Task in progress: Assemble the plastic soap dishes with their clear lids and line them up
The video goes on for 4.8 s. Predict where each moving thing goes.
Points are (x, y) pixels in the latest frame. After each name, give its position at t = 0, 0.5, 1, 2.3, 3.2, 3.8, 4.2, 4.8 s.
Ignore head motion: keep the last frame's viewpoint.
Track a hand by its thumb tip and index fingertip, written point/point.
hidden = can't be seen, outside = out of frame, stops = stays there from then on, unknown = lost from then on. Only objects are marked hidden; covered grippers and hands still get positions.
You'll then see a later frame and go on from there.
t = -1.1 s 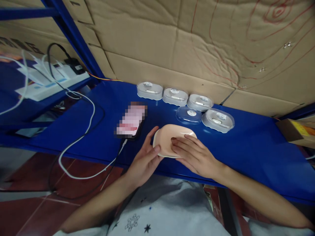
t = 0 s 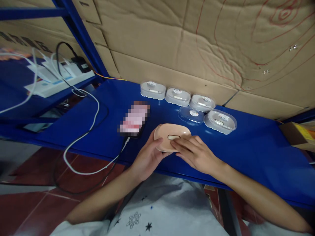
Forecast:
peach plastic soap dish: (172, 138) (174, 140) (172, 139) (173, 141) (170, 147) (169, 113) (168, 108) (168, 108)
clear plastic lid with sticker: (191, 115) (186, 122) (174, 136) (175, 138) (171, 145) (170, 110) (168, 105) (168, 105)
gray plastic soap dish: (220, 122) (220, 122) (220, 122) (220, 122) (220, 122) (220, 122) (217, 121) (184, 151)
clear plastic lid with sticker: (221, 119) (221, 119) (221, 119) (221, 119) (221, 119) (221, 119) (218, 118) (189, 138)
left hand: (164, 138)/(164, 126) (164, 137)/(165, 126) (157, 130)/(168, 128) (156, 134)/(165, 125) (160, 138)/(167, 130) (160, 135)/(162, 127) (164, 138)/(169, 133) (178, 163)/(175, 136)
right hand: (177, 155)/(171, 143) (188, 133)/(187, 119) (184, 151)/(180, 131) (187, 156)/(182, 135) (184, 161)/(178, 146) (176, 124)/(174, 109) (210, 126)/(216, 108) (193, 146)/(187, 132)

